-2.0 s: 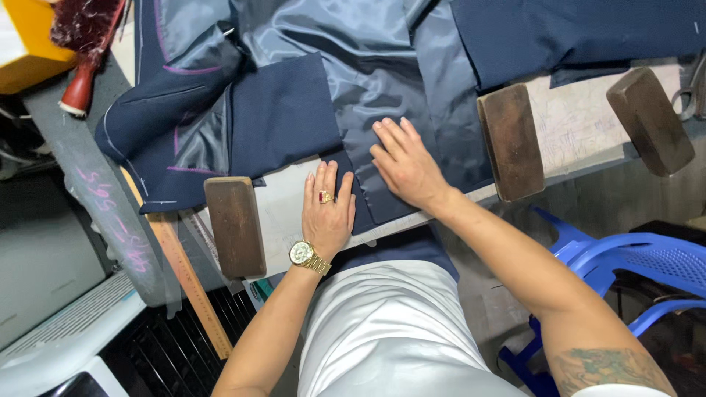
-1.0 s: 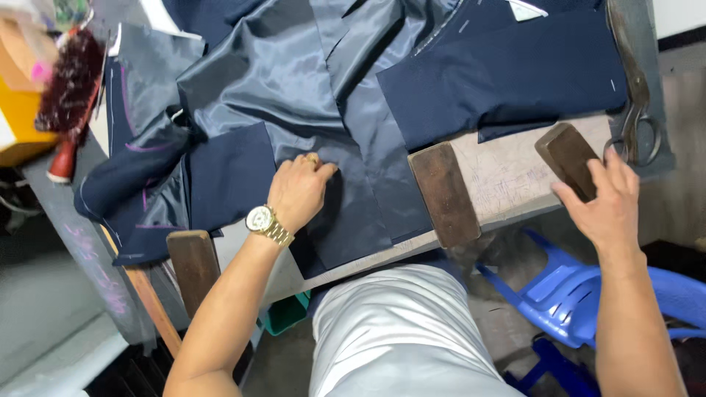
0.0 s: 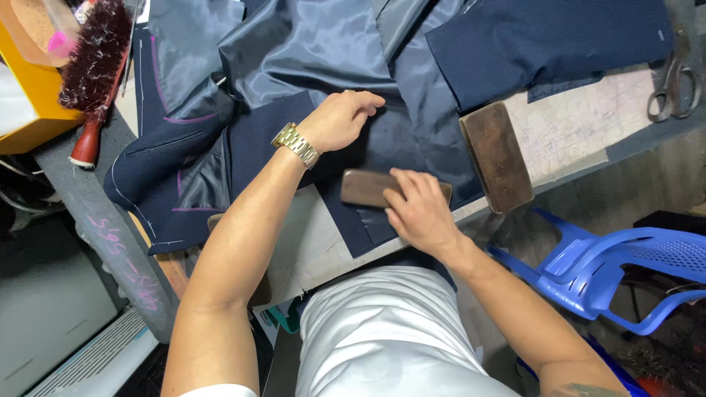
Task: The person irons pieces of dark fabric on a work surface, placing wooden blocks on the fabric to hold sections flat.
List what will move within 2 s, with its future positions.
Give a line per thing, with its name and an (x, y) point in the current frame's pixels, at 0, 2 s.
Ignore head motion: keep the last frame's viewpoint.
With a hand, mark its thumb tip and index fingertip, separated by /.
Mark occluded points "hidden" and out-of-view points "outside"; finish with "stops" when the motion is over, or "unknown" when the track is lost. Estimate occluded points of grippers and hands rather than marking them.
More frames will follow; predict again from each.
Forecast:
brown wooden block: (386, 190) (401, 136)
left hand: (364, 114)/(383, 104) (420, 247)/(411, 239)
right hand: (387, 208)/(385, 191) outside

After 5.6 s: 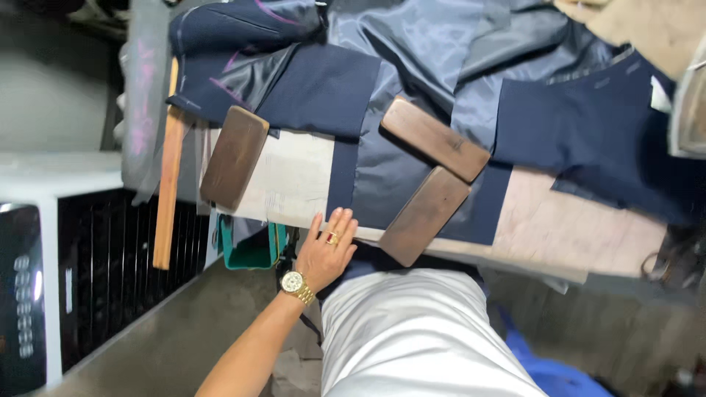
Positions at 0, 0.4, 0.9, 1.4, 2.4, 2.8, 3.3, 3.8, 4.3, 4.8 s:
dark wooden block: (234, 158) (234, 158) (234, 158) (237, 149) (320, 217) (315, 230) (257, 207) (237, 177) (319, 166) (337, 204)
steam iron with teal hose: (689, 110) (324, 185) (296, 157) (319, 197) (361, 240) (315, 156) (329, 152) (337, 181) (342, 221) (361, 268)
left hand: (357, 243)/(358, 221) (347, 249)/(351, 226) (341, 251)/(345, 229) (256, 178)/(223, 152) (300, 228)/(310, 214) (295, 232)/(306, 223) (243, 221)/(242, 202) (233, 193)/(225, 174) (296, 178)/(306, 159) (315, 213)/(330, 199)
right hand: (460, 358)/(483, 302) (369, 195)/(384, 167) (312, 175)/(337, 163) (298, 224)/(327, 215) (345, 269)/(371, 246) (285, 180)/(322, 169) (300, 175)/(339, 170) (300, 204)/(340, 200) (292, 237)/(329, 240) (313, 286)/(345, 288)

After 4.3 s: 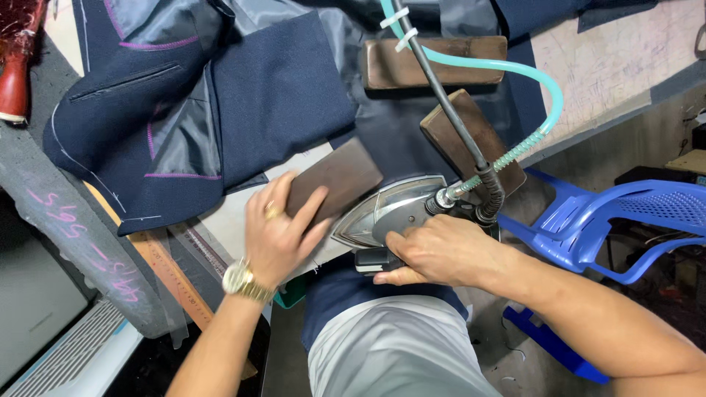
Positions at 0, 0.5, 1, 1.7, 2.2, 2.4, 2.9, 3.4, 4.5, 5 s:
dark wooden block: (333, 183) (377, 205) (377, 212) (350, 221) (350, 221) (350, 221) (350, 221) (350, 221) (363, 217) (371, 218)
brown wooden block: (472, 143) (472, 143) (472, 143) (472, 143) (472, 143) (472, 143) (452, 141) (458, 136) (620, 81) (620, 81)
brown wooden block: (435, 63) (435, 63) (435, 63) (435, 63) (435, 63) (445, 63) (99, 192) (41, 215) (64, 228) (64, 228)
steam iron with teal hose: (397, 221) (435, 246) (655, 240) outside outside outside hidden hidden hidden hidden
left hand: (326, 215)/(322, 189) (367, 232)/(373, 208) (381, 234)/(375, 214) (430, 224)/(413, 216) (442, 142)/(443, 113) (405, 75)/(416, 21) (157, 234)/(103, 236) (101, 238)/(47, 253) (369, 237)/(366, 186) (369, 237)/(370, 186)
right hand: (378, 282)/(409, 253) (429, 308)/(452, 282) (686, 228)/(683, 230) outside unknown

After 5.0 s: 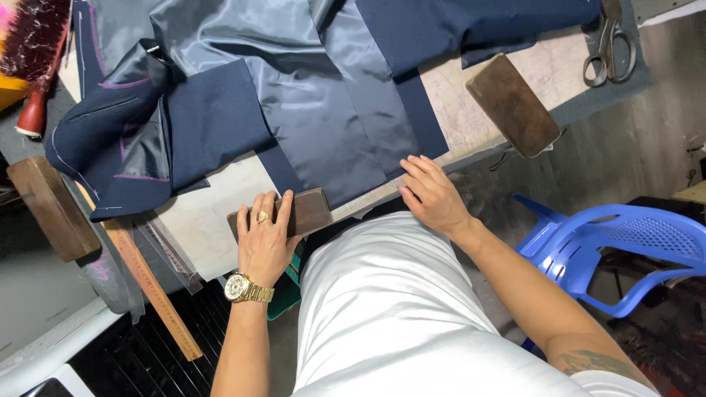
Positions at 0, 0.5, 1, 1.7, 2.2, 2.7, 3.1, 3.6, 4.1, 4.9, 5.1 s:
dark wooden block: (285, 216) (286, 218) (231, 211) (194, 228) (211, 215) (19, 206) (56, 217) stops
brown wooden block: (512, 106) (512, 106) (512, 106) (512, 106) (512, 106) (512, 106) (512, 106) (512, 106) (505, 91) outside outside
navy jacket with satin lining: (303, 72) (303, 72) (303, 72) (303, 72) (281, 56) (275, 57) (268, 87) (281, 97) (293, 72) (327, 38) (315, 58)
left hand: (297, 236)/(290, 192) (289, 239)/(279, 195) (256, 229)/(208, 208) (217, 98)/(215, 77) (238, 225)/(196, 209) (55, 213)/outside (91, 228)/(86, 229) (177, 220)/(165, 210) (391, 46)/(389, 33) (468, 76)/(476, 69) (455, 114)/(467, 109)
right hand: (397, 186)/(401, 178) (400, 180)/(402, 177) (416, 143)/(419, 139) (333, 133)/(331, 126) (254, 112)/(246, 105) (190, 106)/(192, 98) (253, 211)/(239, 207) (348, 171)/(346, 163) (491, 123)/(513, 95) outside outside

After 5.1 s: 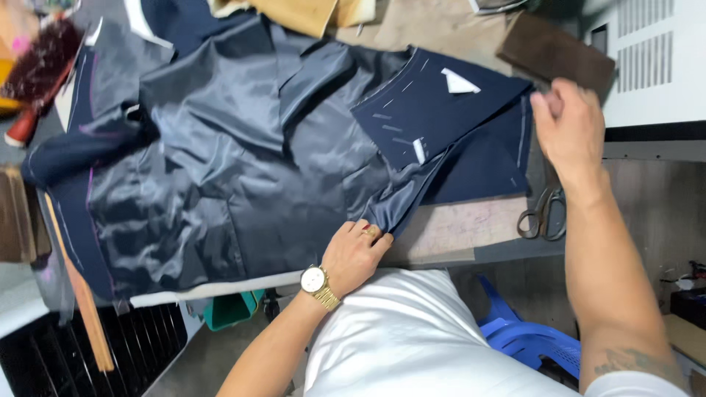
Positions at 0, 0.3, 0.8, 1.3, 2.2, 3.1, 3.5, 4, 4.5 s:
navy jacket with satin lining: (265, 160) (265, 160) (274, 160) (278, 160) (279, 178) (279, 178) (279, 178) (269, 162) (254, 148)
left hand: (375, 241)/(387, 239) (388, 255)/(390, 248) (377, 252)/(376, 245) (374, 253)/(380, 249) (204, 237)/(187, 219) (263, 205)/(259, 189) (262, 179)/(260, 167) (244, 175)/(251, 159) (214, 127)/(217, 117)
right hand: (536, 97)/(548, 91) (491, 165)/(495, 159) (507, 187)/(530, 179) (525, 164)/(543, 150) (346, 238)/(349, 229) (312, 234)/(314, 228) (312, 230)/(317, 225) (266, 111)/(250, 90) (278, 81)/(278, 73)

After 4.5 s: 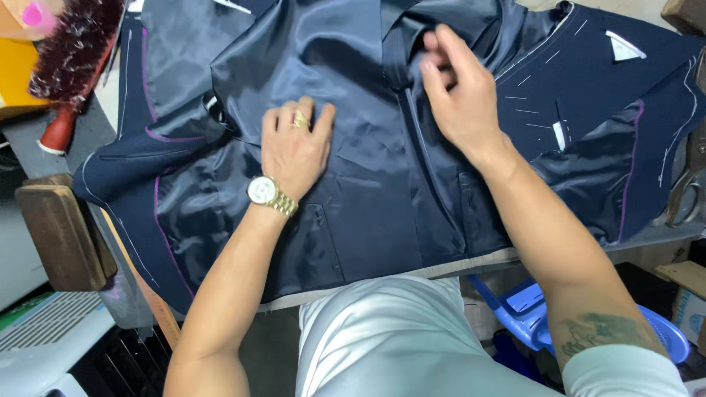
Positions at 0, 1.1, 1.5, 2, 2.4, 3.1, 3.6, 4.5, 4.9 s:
navy jacket with satin lining: (375, 149) (386, 160) (385, 162) (377, 159) (379, 156) (377, 134) (374, 132) (377, 155) (377, 155)
left hand: (322, 125)/(327, 112) (416, 245)/(394, 245) (359, 252)/(356, 258) (341, 267)/(344, 269) (371, 274)/(367, 277) (391, 110)/(362, 104) (296, 137)/(300, 153) (362, 210)/(367, 199) (403, 271)/(400, 264)
right hand: (425, 64)/(428, 54) (448, 251)/(440, 243) (418, 247)/(413, 238) (384, 235)/(381, 223) (370, 232)/(371, 219) (380, 177)/(375, 168) (324, 140)/(324, 123) (420, 270)/(421, 261) (434, 293)/(430, 285)

